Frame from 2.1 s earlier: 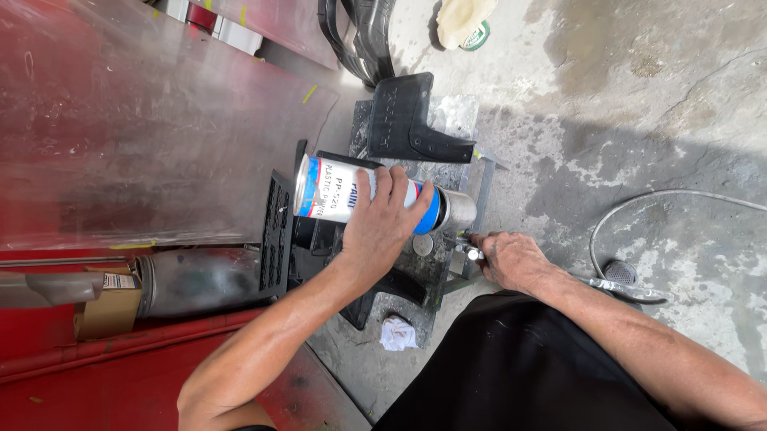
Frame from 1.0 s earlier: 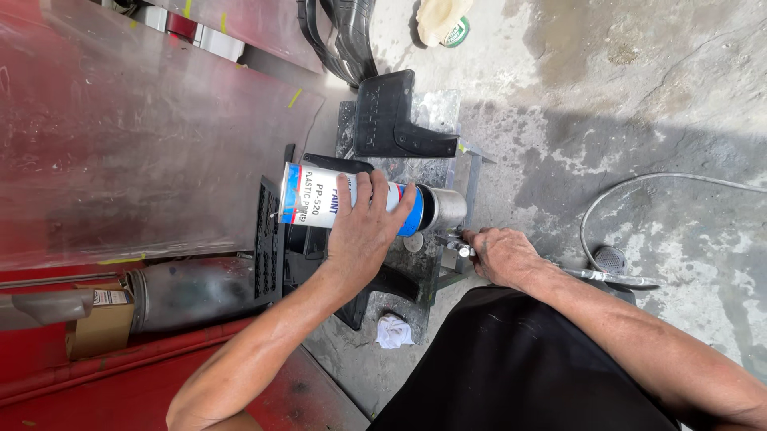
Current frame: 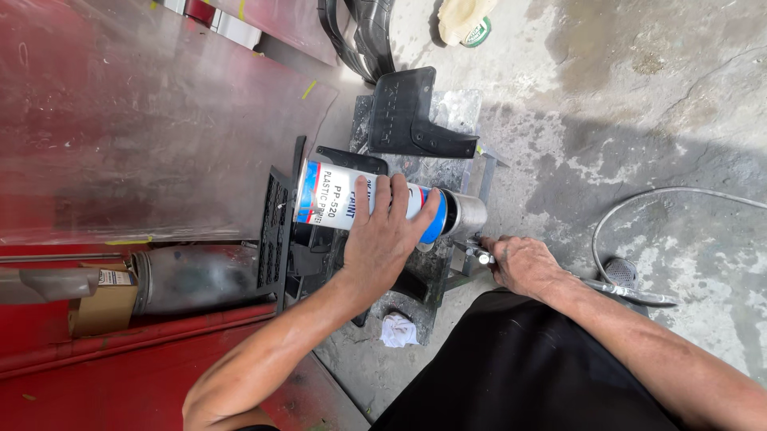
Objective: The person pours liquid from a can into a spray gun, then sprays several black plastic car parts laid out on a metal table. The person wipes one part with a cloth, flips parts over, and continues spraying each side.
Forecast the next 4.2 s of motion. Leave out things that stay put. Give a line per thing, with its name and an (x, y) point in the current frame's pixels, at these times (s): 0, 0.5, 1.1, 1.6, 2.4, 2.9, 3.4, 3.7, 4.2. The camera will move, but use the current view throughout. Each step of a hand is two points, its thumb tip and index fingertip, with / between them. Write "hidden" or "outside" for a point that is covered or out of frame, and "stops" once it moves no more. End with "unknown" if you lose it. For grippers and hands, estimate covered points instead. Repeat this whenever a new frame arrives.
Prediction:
white and blue primer can: (369, 204) (376, 199) (381, 204) (383, 196) (381, 205) stops
left hand: (399, 232)/(433, 193) (406, 227)/(440, 188) (411, 230)/(444, 189) (409, 225)/(443, 182) (409, 225)/(443, 185) (416, 219)/(445, 180) (412, 223)/(445, 178) (405, 218)/(436, 172) (408, 222)/(436, 181)
right hand: (497, 267)/(484, 240) (500, 271)/(490, 243) (505, 269)/(493, 242) (506, 269)/(495, 240) (505, 264)/(494, 238) (510, 260)/(498, 237) (508, 262)/(497, 237) (508, 262)/(497, 237) (515, 265)/(501, 236)

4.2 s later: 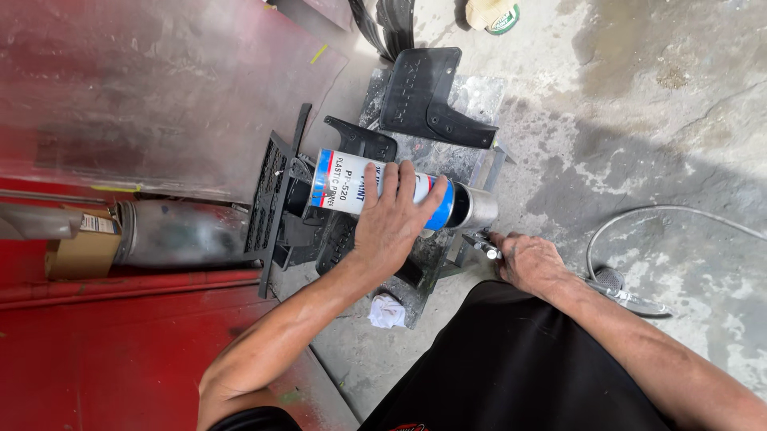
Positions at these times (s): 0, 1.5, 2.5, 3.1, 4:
metal spray gun with cup: (481, 237) (480, 234) (466, 230) (475, 238) (479, 251)
left hand: (407, 215)/(441, 179) (399, 208)/(421, 178) (405, 204)/(378, 184) (414, 201)/(382, 187) (414, 227)/(436, 219)
right hand: (502, 265)/(493, 235) (491, 258)/(479, 232) (470, 256)/(462, 230) (468, 262)/(472, 237) (474, 275)/(476, 245)

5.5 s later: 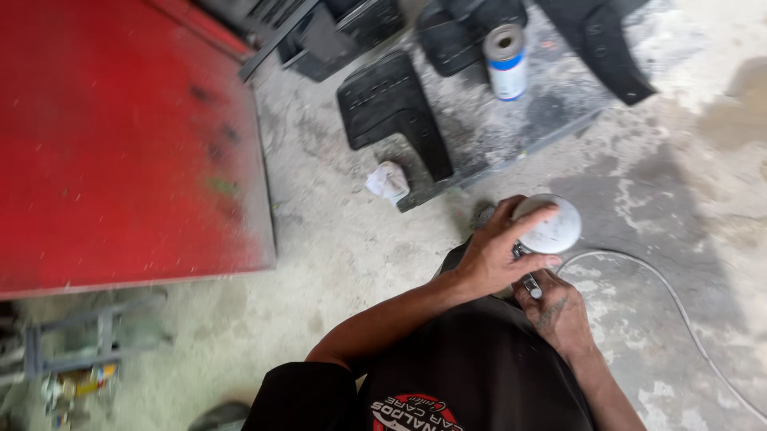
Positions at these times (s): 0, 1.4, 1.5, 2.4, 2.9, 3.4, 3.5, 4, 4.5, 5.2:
metal spray gun with cup: (530, 263) (460, 197) (462, 195) (501, 185) (482, 204) (484, 205) (489, 206) (499, 188) (504, 193) (435, 160)
round metal cup lid: (548, 223) (509, 173) (512, 169) (550, 148) (526, 174) (533, 178) (537, 179) (552, 155) (555, 161) (456, 124)
crumpled white cloth: (387, 182) (387, 182) (387, 182) (387, 182) (402, 189) (406, 197) (413, 197) stops
black L-shaped Hilux mud flap: (387, 105) (387, 105) (387, 105) (387, 105) (387, 105) (387, 105) (387, 105) (387, 105) (387, 105) (325, 67)
left hand: (557, 265)/(557, 209) (449, 257)/(462, 263) (449, 264)/(459, 272) (511, 256)/(519, 263) (413, 199)/(402, 171) (454, 198)/(443, 174) (470, 195)/(467, 187) (503, 265)/(509, 269) (451, 176)/(457, 185) (318, 144)/(328, 136)
right hand: (519, 291)/(526, 272) (438, 213)/(443, 218) (437, 210)/(444, 219) (485, 203)/(491, 206) (466, 221)/(475, 225) (465, 219)/(472, 227) (469, 220)/(477, 227) (476, 203)/(478, 213) (482, 208)/(488, 219) (424, 175)/(433, 170)

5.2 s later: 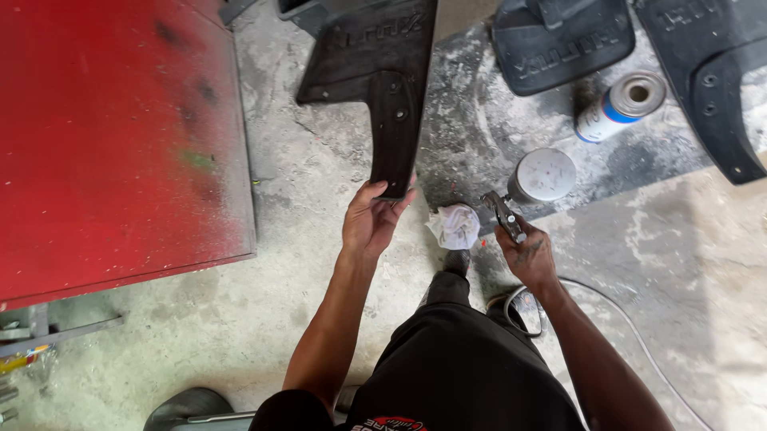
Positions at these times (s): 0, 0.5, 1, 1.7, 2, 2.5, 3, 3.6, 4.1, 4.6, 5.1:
metal spray gun with cup: (511, 210) (505, 150) (498, 212) (487, 128) (471, 154) (545, 226) (568, 166) (609, 213) (690, 192) (694, 147) (674, 104)
round metal cup lid: (546, 175) (552, 108) (523, 177) (525, 87) (498, 113) (596, 200) (635, 140) (679, 191) outside outside (740, 63)
black L-shaped Hilux mud flap: (378, 60) (316, 116) (332, 117) (328, 127) (326, 126) (343, 105) (396, 104) (426, 106) stops
black rounded Hilux mud flap: (561, 38) (561, 38) (561, 38) (561, 38) (561, 38) (561, 38) (561, 38) (561, 38) (561, 38) outside outside
left hand: (382, 183)/(392, 171) (334, 219)/(340, 211) (343, 214)/(351, 206) (341, 237)/(347, 230) (344, 227)/(350, 221) (364, 211)/(366, 205) (410, 212)/(412, 205) (462, 202)/(461, 197) (487, 181)/(478, 175) (514, 87)/(499, 100) (508, 30)/(512, 28)
right hand: (496, 228)/(502, 218) (486, 166)/(491, 161) (482, 224)/(490, 221) (471, 141)/(481, 131) (453, 168)/(457, 156) (527, 234)/(535, 238) (546, 176)/(552, 172) (588, 225)/(598, 213) (667, 202)/(662, 211) (670, 156)/(672, 162) (653, 114)/(657, 119)

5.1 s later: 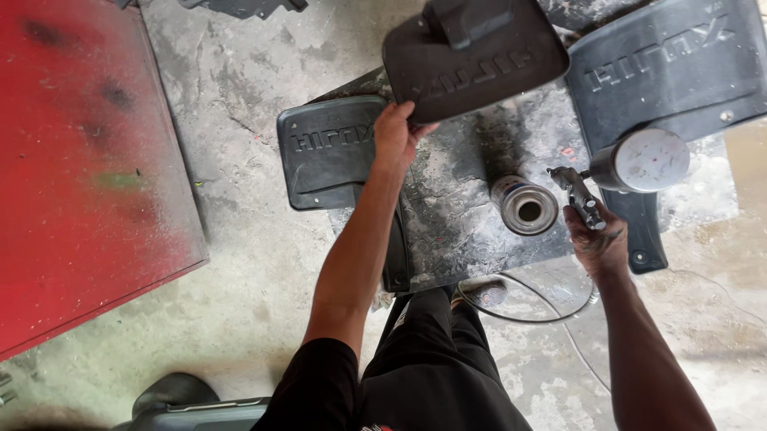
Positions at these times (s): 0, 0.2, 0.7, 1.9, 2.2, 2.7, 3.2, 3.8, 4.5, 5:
metal spray gun with cup: (585, 192) (577, 179) (609, 148) (626, 334) (622, 323) (637, 276) (654, 186) (583, 275) (679, 310) (643, 363)
round metal cup lid: (652, 160) (637, 139) (700, 113) (691, 356) (680, 335) (701, 279) (740, 168) (624, 254) (759, 317) (716, 387)
black rounded Hilux mud flap: (475, 50) (407, 28) (359, 69) (509, 130) stops
large black L-shaped Hilux mud flap: (659, 78) (659, 78) (659, 78) (633, 111) (649, 86) outside outside (608, 43) (688, 94) (680, 127)
left hand: (415, 90)/(422, 82) (354, 90)/(358, 75) (336, 152)/(338, 146) (657, 223)/(638, 222) (698, 201)/(698, 199) (616, 159)/(633, 149) (467, 190)/(472, 164) (555, 206)/(567, 177) (613, 231)/(622, 218) (613, 251)/(618, 236)
right hand: (562, 203)/(569, 202) (556, 194)/(564, 182) (579, 161)/(581, 171) (604, 327)/(625, 315) (603, 318)/(623, 305) (617, 276)/(640, 263) (630, 192)/(648, 168) (564, 279)/(582, 258) (660, 304)/(666, 290) (620, 363)/(634, 347)

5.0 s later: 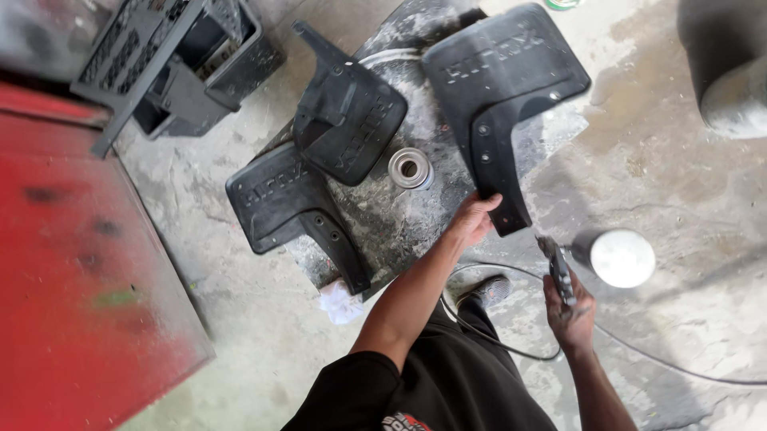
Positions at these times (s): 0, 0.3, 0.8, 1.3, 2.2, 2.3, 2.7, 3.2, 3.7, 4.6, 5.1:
metal spray gun with cup: (564, 266) (552, 291) (457, 291) (439, 276) (416, 260) (418, 259) (428, 259) (444, 266) (460, 266) (455, 242) (431, 220)
round metal cup lid: (622, 259) (612, 286) (466, 261) (448, 247) (432, 226) (433, 224) (446, 225) (472, 242) (493, 243) (481, 201) (468, 184)
black L-shaped Hilux mud flap: (282, 200) (282, 200) (282, 200) (282, 200) (285, 204) (285, 209) (286, 225) stops
black rounded Hilux mud flap: (350, 122) (350, 122) (350, 122) (350, 122) (350, 122) (350, 122) (350, 122) (318, 119) (344, 131) (358, 130) (360, 128)
large black L-shaped Hilux mud flap: (497, 81) (499, 102) (484, 107) stops
left hand: (506, 188)/(508, 177) (517, 195)/(518, 195) (366, 214)/(360, 206) (369, 221)/(347, 205) (376, 266)/(326, 255) (380, 269)/(330, 260) (369, 253)/(341, 250) (339, 164)/(332, 163) (339, 175)/(329, 168) (396, 222)/(383, 215) (357, 168)/(357, 172)
right hand: (546, 273)/(554, 258) (536, 304)/(544, 284) (450, 303)/(446, 280) (431, 290)/(429, 266) (415, 277)/(413, 255) (416, 277)/(415, 254) (425, 276)/(424, 252) (440, 283)/(438, 259) (454, 284)/(455, 263) (451, 265)/(453, 241) (424, 243)/(424, 219)

